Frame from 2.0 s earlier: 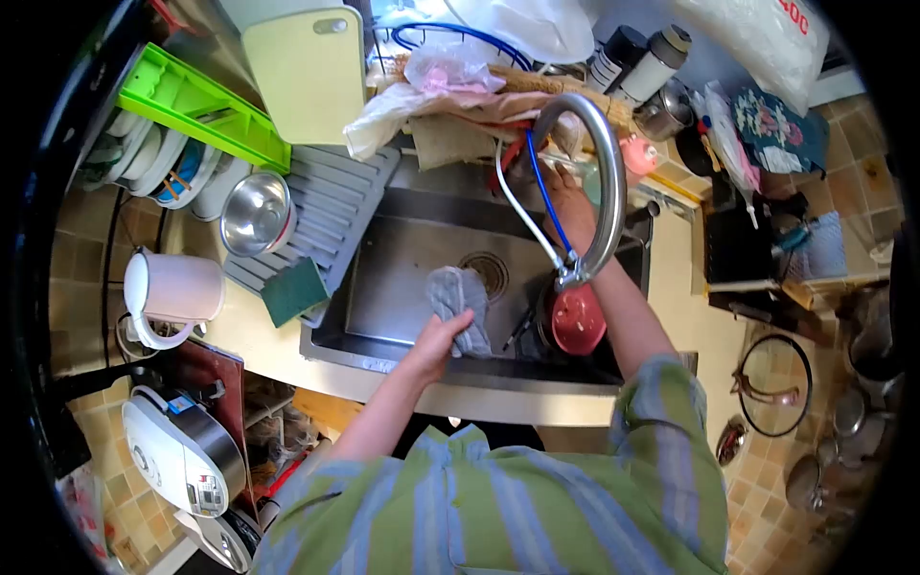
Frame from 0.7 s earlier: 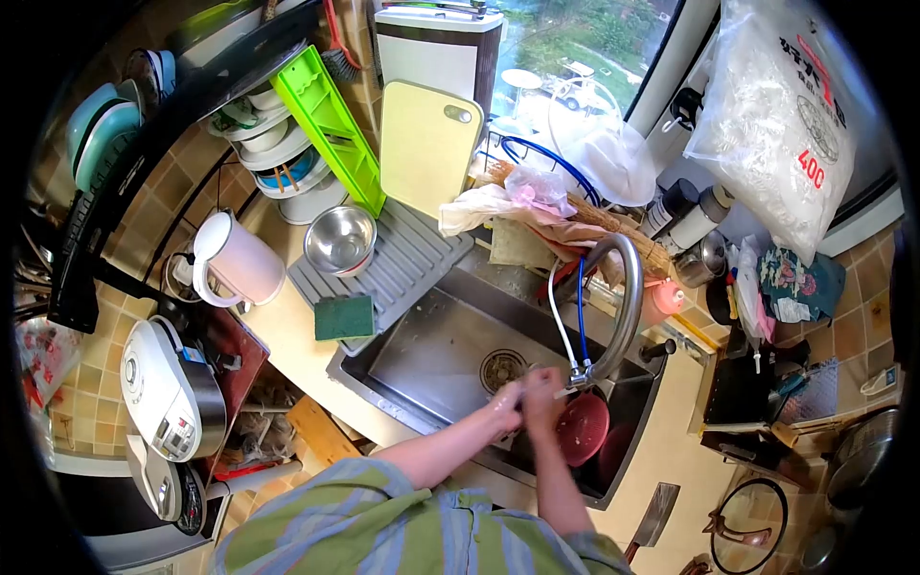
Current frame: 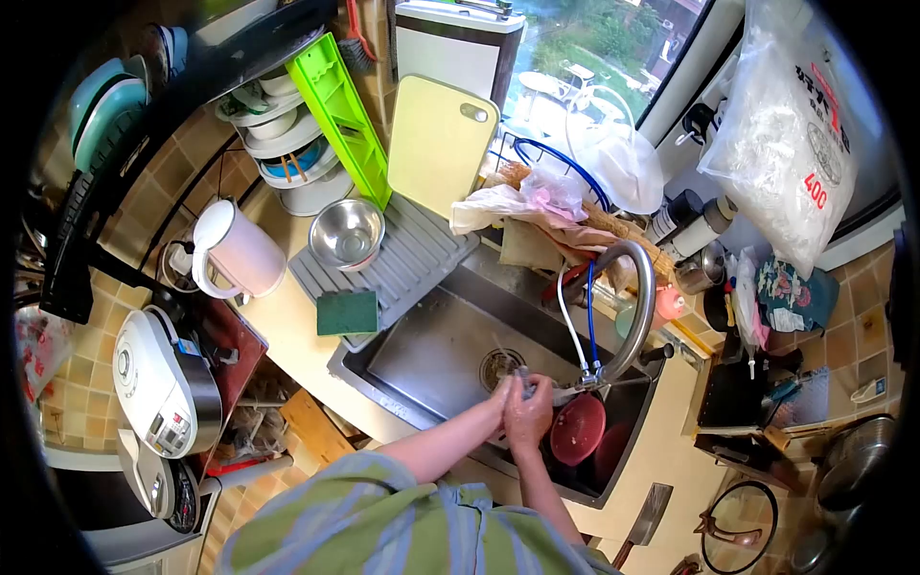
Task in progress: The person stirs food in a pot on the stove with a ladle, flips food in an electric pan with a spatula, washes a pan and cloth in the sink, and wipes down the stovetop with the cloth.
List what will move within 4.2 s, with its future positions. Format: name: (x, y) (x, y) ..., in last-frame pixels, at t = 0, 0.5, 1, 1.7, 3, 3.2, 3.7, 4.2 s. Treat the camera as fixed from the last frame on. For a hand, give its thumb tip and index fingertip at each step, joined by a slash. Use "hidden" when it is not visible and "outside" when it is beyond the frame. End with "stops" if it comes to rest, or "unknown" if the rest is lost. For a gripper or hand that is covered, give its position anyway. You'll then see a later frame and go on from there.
grey dishcloth: (523, 385) (528, 406) (537, 388) (541, 400) (530, 406) (528, 407) (513, 397) (529, 412)
red plastic colander: (578, 428) (578, 428) (578, 428) (578, 428) (578, 428) (578, 428) (578, 428) (552, 427)
right hand: (553, 373)/(557, 383) (530, 393)/(540, 382) (533, 383)/(545, 385) (569, 383)/(562, 388) (529, 381)/(530, 381) (555, 376)/(550, 379) (567, 407)/(571, 402) (573, 419)/(584, 407)

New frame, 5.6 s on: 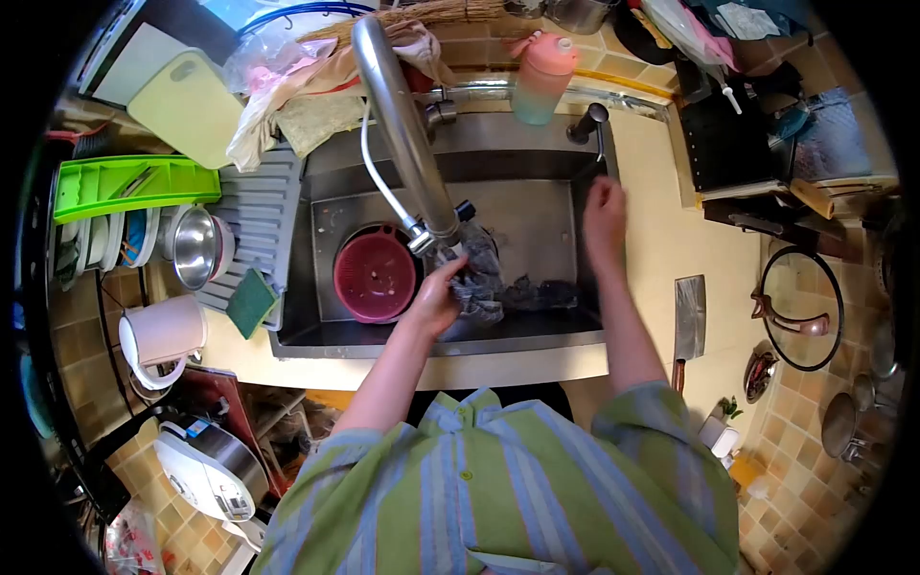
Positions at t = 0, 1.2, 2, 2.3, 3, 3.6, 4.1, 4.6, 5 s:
grey dishcloth: (477, 276) (546, 234) (442, 247) (434, 262) (417, 293) (451, 273) (399, 275) (452, 284) (409, 255)
left hand: (464, 256)/(480, 255) (504, 195)/(532, 196) (443, 242)/(457, 227) (440, 254)/(463, 244) (418, 239)/(442, 243) (427, 236)/(453, 239) (418, 248)/(437, 248) (437, 251)/(452, 258) (411, 234)/(436, 250)
right hand: (594, 186)/(595, 184) (604, 159)/(606, 148) (399, 283)/(400, 244) (432, 239)/(435, 224) (403, 276)/(406, 260) (455, 227)/(464, 237) (389, 271)/(407, 259) (446, 230)/(462, 237) (390, 275)/(403, 253)

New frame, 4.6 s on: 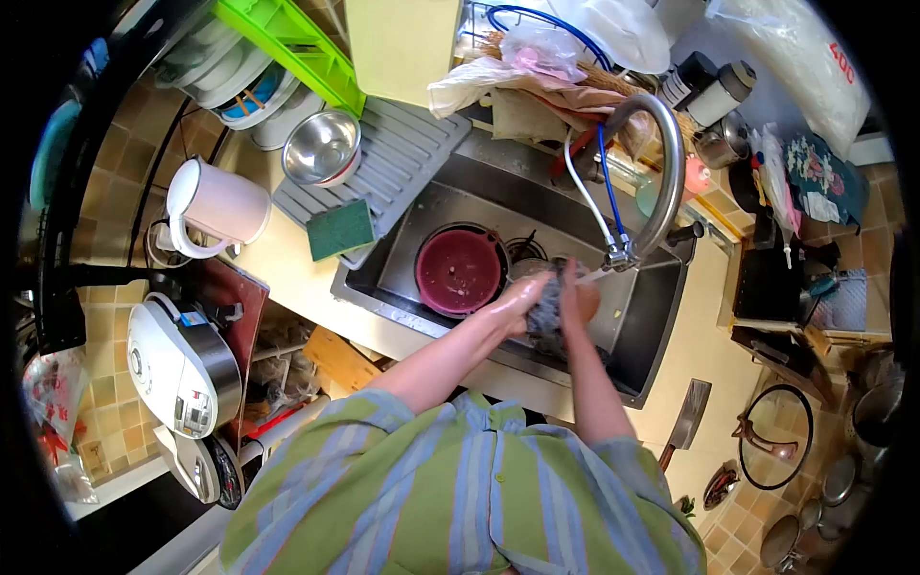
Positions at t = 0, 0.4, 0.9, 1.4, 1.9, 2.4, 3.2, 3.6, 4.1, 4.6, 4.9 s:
grey dishcloth: (548, 306) (538, 265) (549, 260) (570, 286) (543, 276) (571, 294) (581, 290) (586, 287) (524, 300) (545, 278) (569, 309)
left hand: (554, 274)/(564, 285) (540, 251)/(556, 273) (549, 250)/(558, 259) (570, 251)/(576, 267) (557, 248)/(568, 270) (576, 255)/(581, 263) (573, 268)/(583, 280) (586, 255)/(596, 275) (547, 265)/(567, 277) (547, 257)/(561, 267) (582, 269)/(596, 284)
right hand: (565, 262)/(565, 274) (526, 273)/(539, 261) (538, 258)/(543, 269) (583, 266)/(574, 258) (533, 266)/(542, 268) (571, 252)/(571, 261) (544, 271)/(551, 283) (592, 264)/(577, 259) (533, 279)/(542, 274) (545, 268)/(557, 266) (608, 269)/(578, 264)

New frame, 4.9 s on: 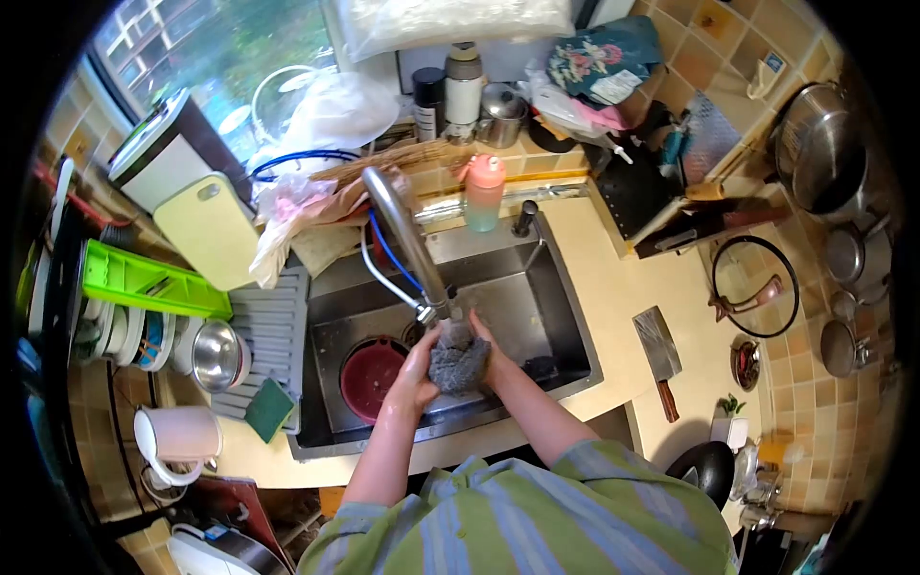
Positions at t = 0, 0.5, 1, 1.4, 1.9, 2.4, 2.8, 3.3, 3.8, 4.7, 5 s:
grey dishcloth: (457, 361) (423, 348) (421, 360) (423, 346) (424, 346) (452, 346) (442, 344) (448, 343) (448, 342) (432, 341) (429, 334)
left hand: (438, 327)/(461, 328) (448, 351)/(433, 346) (426, 341)/(433, 339) (406, 330)/(424, 327) (415, 336)/(427, 333) (434, 328)/(470, 332) (447, 351)/(465, 335) (461, 338)/(465, 351) (481, 348)/(473, 343) (416, 335)/(416, 333) (400, 331)/(403, 317)
right hand: (470, 305)/(442, 320) (400, 368)/(402, 364) (425, 328)/(431, 338) (395, 355)/(401, 353) (392, 355)/(398, 347) (443, 306)/(435, 308) (452, 312)/(413, 320) (423, 337)/(427, 325) (431, 343)/(429, 346) (455, 330)/(459, 321) (474, 319)/(467, 300)

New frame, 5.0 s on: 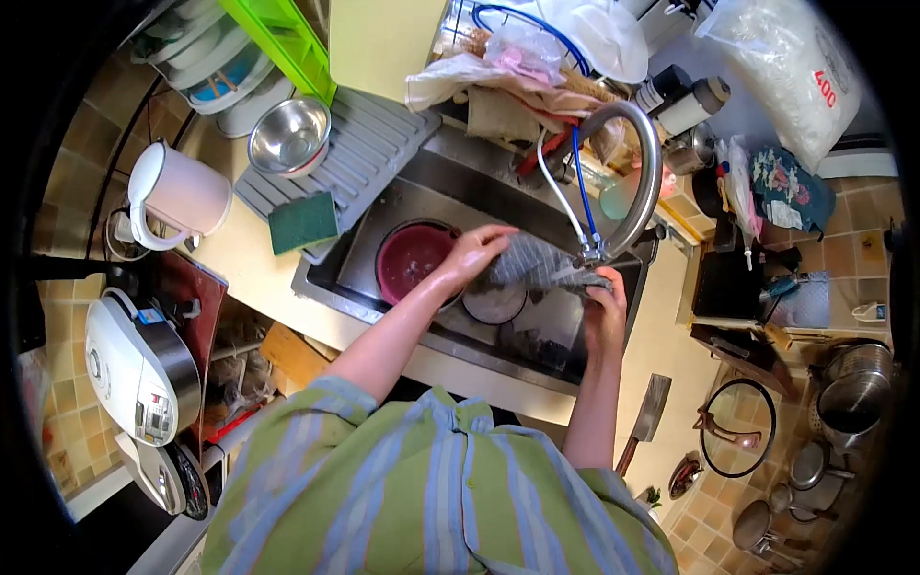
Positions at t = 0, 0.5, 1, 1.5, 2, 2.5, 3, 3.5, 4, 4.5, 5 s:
grey dishcloth: (535, 266) (530, 288) (535, 278) (547, 299) (514, 285) (517, 286) (539, 270) (544, 302) (545, 312) (537, 297) (475, 260)
left hand: (511, 243)/(517, 233) (515, 284)/(525, 267) (516, 263)/(508, 249) (546, 307)/(544, 299) (524, 264)/(534, 277) (521, 249)/(529, 262) (552, 286)/(558, 280) (542, 270)/(562, 275) (564, 295)/(559, 307) (545, 316)/(532, 310) (483, 280)/(473, 276)
right hand: (586, 285)/(588, 265) (564, 278)/(547, 268) (574, 290)/(580, 272) (557, 288)/(553, 279) (510, 274)/(515, 271) (535, 261)/(526, 266) (542, 278)/(534, 269) (577, 286)/(547, 266) (546, 263)/(536, 247) (538, 266)/(536, 269) (582, 229)/(579, 221)

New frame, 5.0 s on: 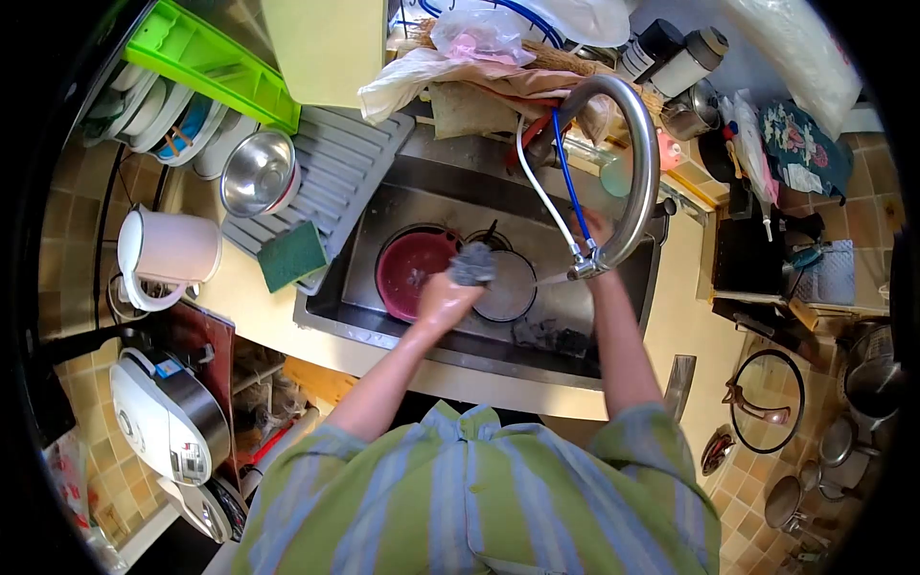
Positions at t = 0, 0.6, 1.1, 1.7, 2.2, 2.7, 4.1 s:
grey dishcloth: (470, 267) (391, 263) (384, 253) (398, 254) (427, 267) (438, 300) (450, 282)
red plastic colander: (413, 273) (413, 273) (413, 273) (451, 280) (500, 279) (488, 268) (488, 268)
dark metal pot: (418, 267) (418, 267) (418, 267) (456, 280) (491, 277) (503, 283) (503, 283)
round patterned plate: (505, 286) (505, 286) (502, 285) (537, 272) (549, 270) (504, 286) (502, 275)
metal faucet handle: hidden (578, 165) (566, 160) (552, 154) (552, 154) hidden hidden
left hand: (481, 289)/(471, 284) (399, 283)/(396, 277) (396, 270)/(389, 266) (412, 263)/(410, 269) (442, 275)/(440, 279) (435, 293)/(443, 299) (461, 298)/(448, 293)
right hand: (584, 214)/(581, 205) (561, 151)/(562, 133) (525, 303)/(528, 303) (558, 293)/(560, 286) (575, 292)/(583, 289) (503, 287)/(521, 272) (479, 236)/(461, 258)

